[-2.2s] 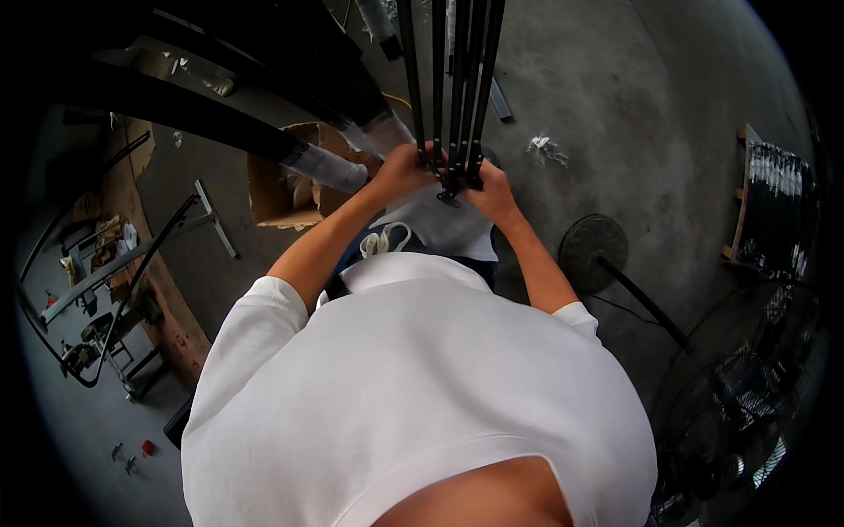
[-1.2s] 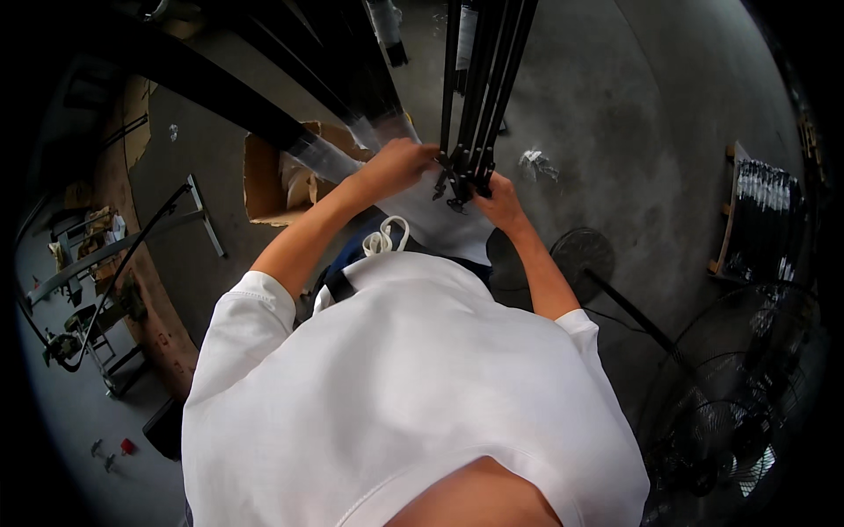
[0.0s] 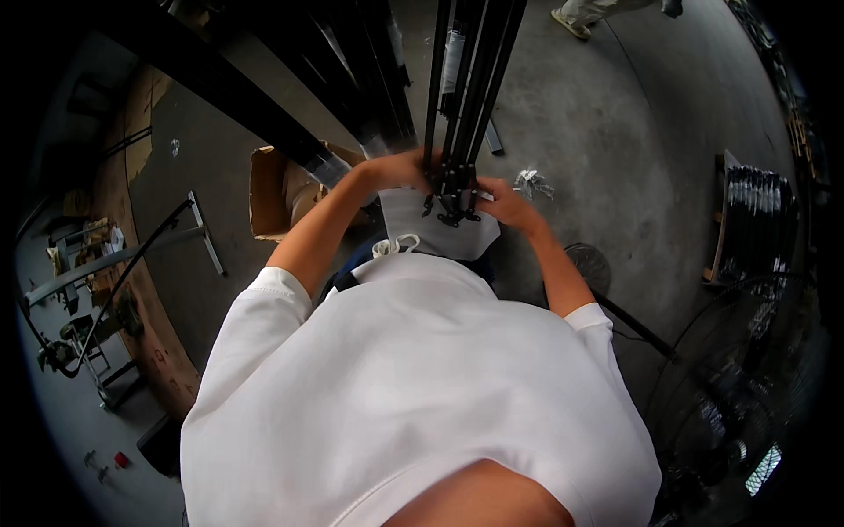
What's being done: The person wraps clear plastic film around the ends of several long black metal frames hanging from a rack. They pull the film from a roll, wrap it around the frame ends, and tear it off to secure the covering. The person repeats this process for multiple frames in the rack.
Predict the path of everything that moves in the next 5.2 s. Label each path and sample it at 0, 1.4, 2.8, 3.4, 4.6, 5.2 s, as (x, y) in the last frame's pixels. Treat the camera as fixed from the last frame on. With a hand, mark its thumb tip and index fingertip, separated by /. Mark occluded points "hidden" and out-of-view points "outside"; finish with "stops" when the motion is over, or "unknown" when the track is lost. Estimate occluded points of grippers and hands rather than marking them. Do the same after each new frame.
bundle of black metal frames: (472, 95) (491, 81) (483, 80) (478, 77) (468, 86) (472, 97)
white foam wrapping sheet: (439, 227) (438, 219) (430, 222) (438, 212) (459, 196) (462, 201)
left hand: (425, 195)/(459, 170) (421, 178)/(440, 163) (412, 178)/(434, 166) (442, 165)/(445, 173) (469, 180)/(470, 166) (447, 179)/(448, 130)
right hand: (471, 198)/(462, 190) (480, 169)/(479, 169) (475, 176)/(478, 172) (473, 174)/(478, 171) (483, 170)/(501, 157) (454, 199)/(449, 183)

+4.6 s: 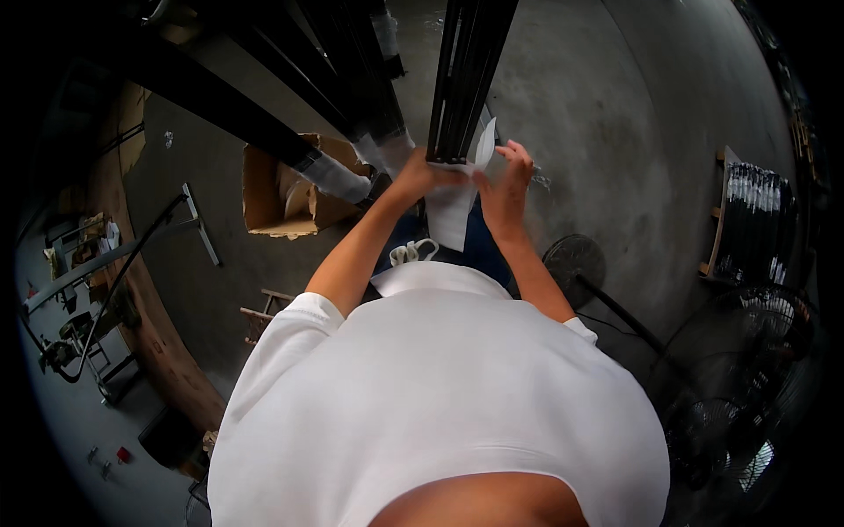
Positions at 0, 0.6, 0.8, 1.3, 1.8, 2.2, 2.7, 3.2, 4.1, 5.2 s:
bundle of black metal frames: (466, 82) (469, 94) (469, 91) (467, 91) (456, 83) (452, 76) (439, 75) (448, 79) (450, 95) (482, 77)
white foam wrapping sheet: (455, 195) (458, 201) (451, 192) (456, 204) (457, 204) (457, 197) (435, 188) (443, 196) (409, 196) (438, 193)
left hand: (465, 180)/(466, 164) (443, 179)/(444, 129) (417, 188)/(403, 168) (464, 179)/(457, 190) (465, 166)/(457, 184) (457, 174)/(456, 163) (449, 151)/(444, 144) (457, 159)/(453, 151) (406, 141)/(424, 122) (415, 174)/(436, 163)
right hand: (480, 169)/(499, 156) (449, 198)/(445, 181) (451, 193)/(447, 174) (451, 183)/(461, 155) (438, 215)/(451, 165) (457, 187)/(447, 177) (446, 177)/(443, 168) (453, 179)/(464, 174) (458, 165)/(448, 145) (488, 175)/(480, 169)

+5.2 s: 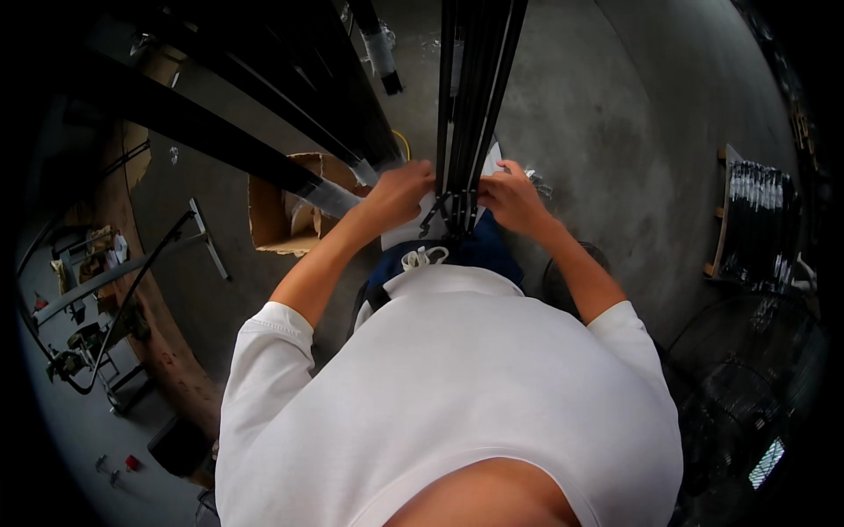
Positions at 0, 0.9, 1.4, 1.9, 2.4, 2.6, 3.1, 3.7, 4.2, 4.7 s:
bundle of black metal frames: (473, 99) (480, 91) (482, 72) (469, 82) (456, 97) (448, 101) (436, 111) (455, 101) (460, 89) outside
white foam wrapping sheet: (435, 215) (447, 216) (427, 222) (420, 223) (413, 224) (408, 224) (399, 234) (453, 204) (451, 215) (467, 207)
left hand: (413, 197)/(433, 186) (420, 200)/(435, 180) (417, 195)/(443, 177) (428, 181)/(437, 171) (418, 186)/(414, 177) (413, 186)/(411, 180) (409, 187)/(406, 183) (457, 201)/(458, 189) (460, 192)/(458, 179) (477, 190)/(483, 172)
right hand: (483, 196)/(474, 190) (479, 185)/(472, 173) (481, 166)/(483, 164) (474, 181)/(450, 176) (458, 190)/(442, 169) (459, 198)/(440, 174) (439, 203)/(425, 186) (470, 193)/(447, 191) (464, 186)/(449, 189) (481, 163)/(472, 162)

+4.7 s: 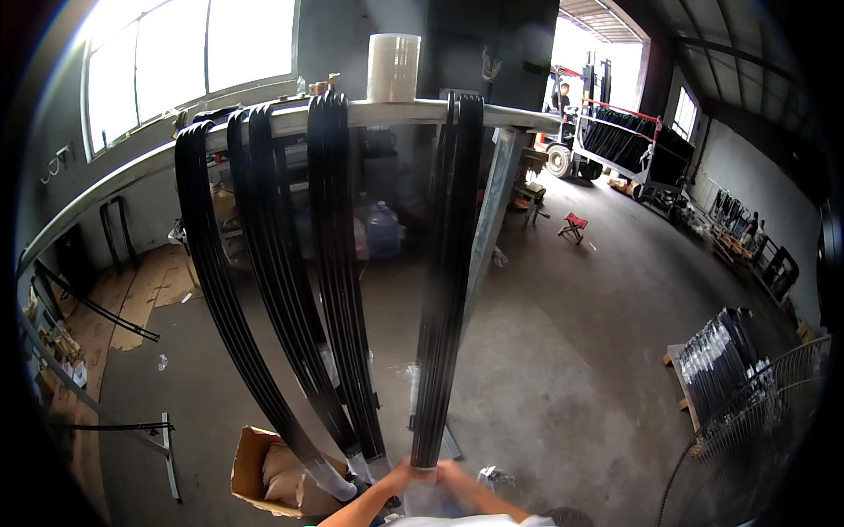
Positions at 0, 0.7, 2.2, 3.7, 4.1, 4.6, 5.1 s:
bundle of black metal frames: (444, 290) (434, 297) (394, 435) (402, 419) (404, 423) (404, 423) (406, 415)
white foam wrapping sheet: (425, 491) (403, 478) (382, 512) (394, 513) stops
roll of clear plastic film: (393, 69) (411, 66) (452, 492) (469, 493) (470, 496) (476, 487) (473, 484)
left hand: (431, 477)/(434, 465) (419, 465)/(417, 454) (406, 484)/(413, 460) (427, 487)/(434, 476) (431, 486)/(430, 478) (427, 489)/(436, 479) (435, 488)/(436, 480)
right hand: (433, 459)/(426, 459) (376, 68)/(396, 63) (458, 507)/(433, 477) (467, 506)/(459, 478) (462, 505)/(460, 478) (479, 489)/(469, 476) (480, 486)/(463, 473)

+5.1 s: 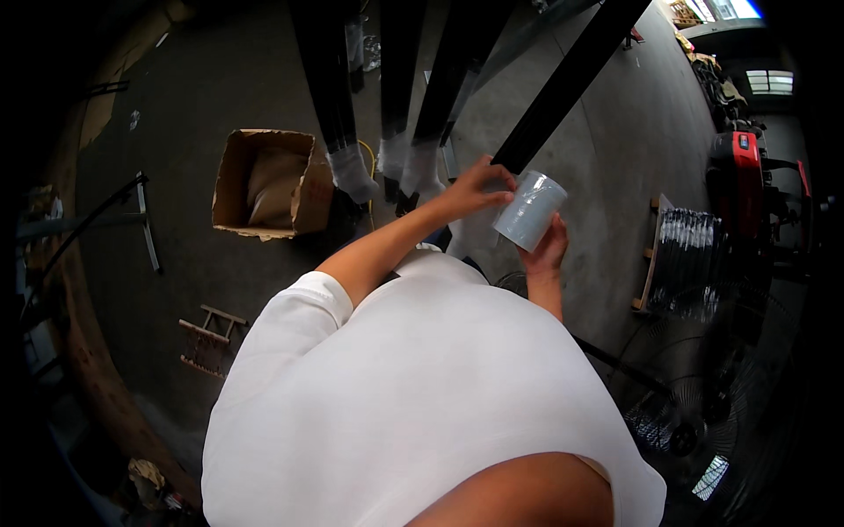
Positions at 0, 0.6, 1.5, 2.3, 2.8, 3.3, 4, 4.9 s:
bundle of black metal frames: (561, 90) (562, 96) (565, 102) (559, 92) (555, 91) (555, 91) (555, 91) (579, 73)
white foam wrapping sheet: (475, 223) (479, 222) (483, 220) (477, 212) (478, 210) (478, 210) (478, 210) (493, 209)
roll of clear plastic film: (530, 211) (531, 211) (541, 218) (526, 206) (530, 182) (461, 136) (461, 140) (476, 144)
left hand: (511, 201)/(509, 191) (506, 192)/(505, 189) (500, 196)/(494, 194) (481, 155)/(488, 159) (482, 160)/(485, 167) (470, 175)/(474, 184) (469, 175)/(437, 142) (491, 174)/(460, 131)
right hand: (561, 215)/(536, 192) (554, 215)/(542, 197) (538, 216)/(562, 197) (523, 190)/(553, 185) (525, 169)/(542, 151) (483, 132)/(457, 115) (491, 134)/(464, 118) (513, 170)/(507, 168)

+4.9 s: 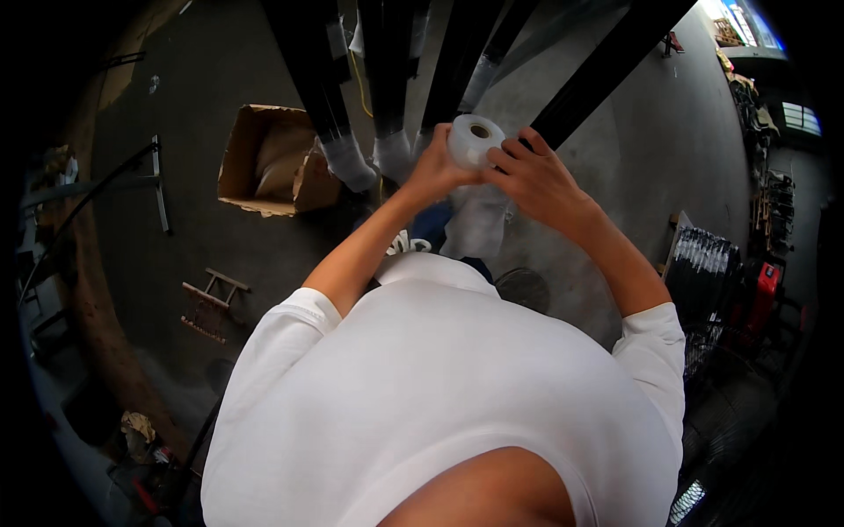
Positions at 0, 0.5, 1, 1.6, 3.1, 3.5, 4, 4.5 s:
bundle of black metal frames: (593, 79) (600, 67) (572, 103) (539, 124) stops
white foam wrapping sheet: (481, 217) (496, 205) (510, 192) (523, 200) (523, 200) (523, 200) (506, 211) (508, 181)
roll of clear plastic film: (475, 144) (478, 212) (489, 231) (510, 236) (437, 171) (425, 180) (438, 198) (474, 217)
left hand: (486, 178)/(461, 127) (482, 258)/(474, 187) (483, 278)/(486, 204) (506, 279)/(500, 209) (442, 196)/(428, 146) (433, 198)/(425, 173) (443, 222)/(452, 179) (467, 252)/(472, 192)
right hand: (509, 177)/(502, 175) (505, 170)/(502, 168) (505, 171)/(509, 171) (518, 258)/(534, 229) (468, 173)/(446, 151) (501, 166)/(464, 138) (480, 186)/(461, 173) (474, 187)/(469, 179)

